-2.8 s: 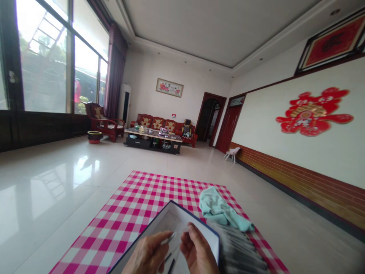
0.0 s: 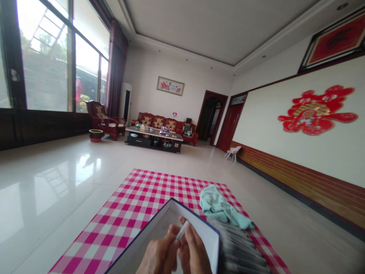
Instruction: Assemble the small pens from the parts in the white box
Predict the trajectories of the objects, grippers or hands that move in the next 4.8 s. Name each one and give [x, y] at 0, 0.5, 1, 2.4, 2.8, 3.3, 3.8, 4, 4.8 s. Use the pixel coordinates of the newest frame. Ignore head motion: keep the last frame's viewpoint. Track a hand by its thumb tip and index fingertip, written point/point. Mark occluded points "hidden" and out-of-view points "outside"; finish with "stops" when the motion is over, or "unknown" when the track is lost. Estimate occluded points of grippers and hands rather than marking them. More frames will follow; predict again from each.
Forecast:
clear pen with dark tip: [177, 240] [192, 232] hidden hidden hidden hidden hidden hidden hidden
translucent pen cap: [183, 230] [205, 214] hidden hidden hidden hidden hidden hidden hidden
clear pen barrel: hidden hidden hidden [155, 226] [152, 234] [142, 216] [155, 223] [158, 228] [156, 239]
thin black ink refill: hidden hidden hidden [150, 259] [150, 259] [174, 243] [197, 228] [196, 215] [174, 227]
left hand: [181, 245]/[182, 252] [179, 236]/[181, 232] [167, 232]/[169, 223] [152, 217]/[154, 212] [154, 216]/[157, 221] [148, 212]/[151, 209] [160, 220]/[164, 220] [163, 225]/[166, 219] [162, 234]/[160, 254]
right hand: [188, 226]/[183, 220] [205, 217]/[197, 214] [228, 225]/[222, 226] [167, 228]/[163, 226] [153, 241]/[149, 235] [157, 254]/[154, 255] [186, 220]/[184, 208] [189, 217]/[183, 215] [192, 215]/[186, 212]

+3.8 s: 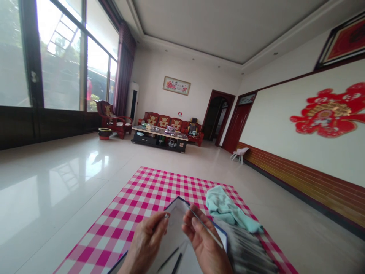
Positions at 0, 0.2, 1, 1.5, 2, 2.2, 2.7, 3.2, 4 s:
clear pen barrel: [164, 220] [166, 225] [165, 236] [164, 228] [162, 221] [162, 224] [167, 229] [168, 230] [168, 234]
thin black ink refill: [206, 228] [205, 214] [182, 225] [171, 228] hidden hidden hidden hidden hidden
small black pen tip: outside outside outside outside [165, 254] [169, 245] [180, 223] [177, 228] [177, 232]
left hand: [169, 217]/[172, 217] [171, 223]/[174, 217] [171, 231]/[169, 250] [170, 224]/[173, 219] [166, 220]/[168, 216] [168, 222]/[171, 218] [171, 228]/[176, 223] [171, 230]/[175, 230] [172, 233]/[175, 240]
right hand: [194, 218]/[192, 207] [198, 216]/[191, 214] [201, 214]/[194, 211] [175, 231]/[169, 228] [158, 272]/[150, 272] [166, 243]/[162, 239] [182, 225]/[181, 218] [178, 227]/[176, 222] [180, 231]/[176, 228]

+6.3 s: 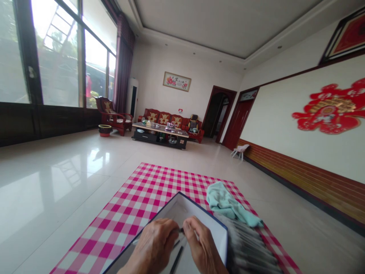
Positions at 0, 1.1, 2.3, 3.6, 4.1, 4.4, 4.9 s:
clear pen barrel: [165, 233] hidden [156, 207] [172, 227] [175, 237] [177, 244] [179, 233]
small black pen tip: [181, 230] [182, 234] [163, 197] hidden hidden hidden hidden
translucent pen cap: hidden hidden hidden [185, 219] [189, 225] [193, 231] [191, 225]
left hand: [174, 231]/[177, 240] [175, 225]/[178, 221] [156, 210]/[161, 209] [172, 229]/[182, 223] [183, 231]/[182, 249] [181, 238]/[186, 255] [186, 231]/[179, 253]
right hand: [187, 223]/[186, 235] [187, 218]/[187, 238] [176, 218]/[169, 220] [191, 215]/[190, 211] [196, 221]/[190, 213] [200, 229]/[194, 223] [196, 220]/[192, 219]

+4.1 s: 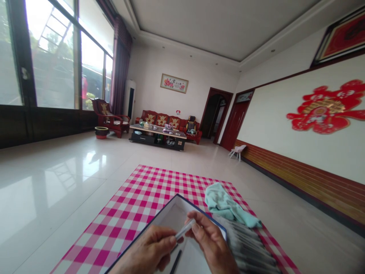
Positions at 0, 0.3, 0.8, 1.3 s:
clear pen barrel: [173, 241] [175, 248] [176, 237] [179, 232]
translucent pen cap: [187, 228] [191, 234] [189, 228] [191, 224]
left hand: [180, 235]/[180, 254] [179, 242]/[184, 259] [184, 235]/[177, 257] [179, 236]/[179, 250]
right hand: [194, 224]/[188, 216] [197, 232]/[192, 226] [194, 223]/[190, 222] [196, 220]/[193, 217]

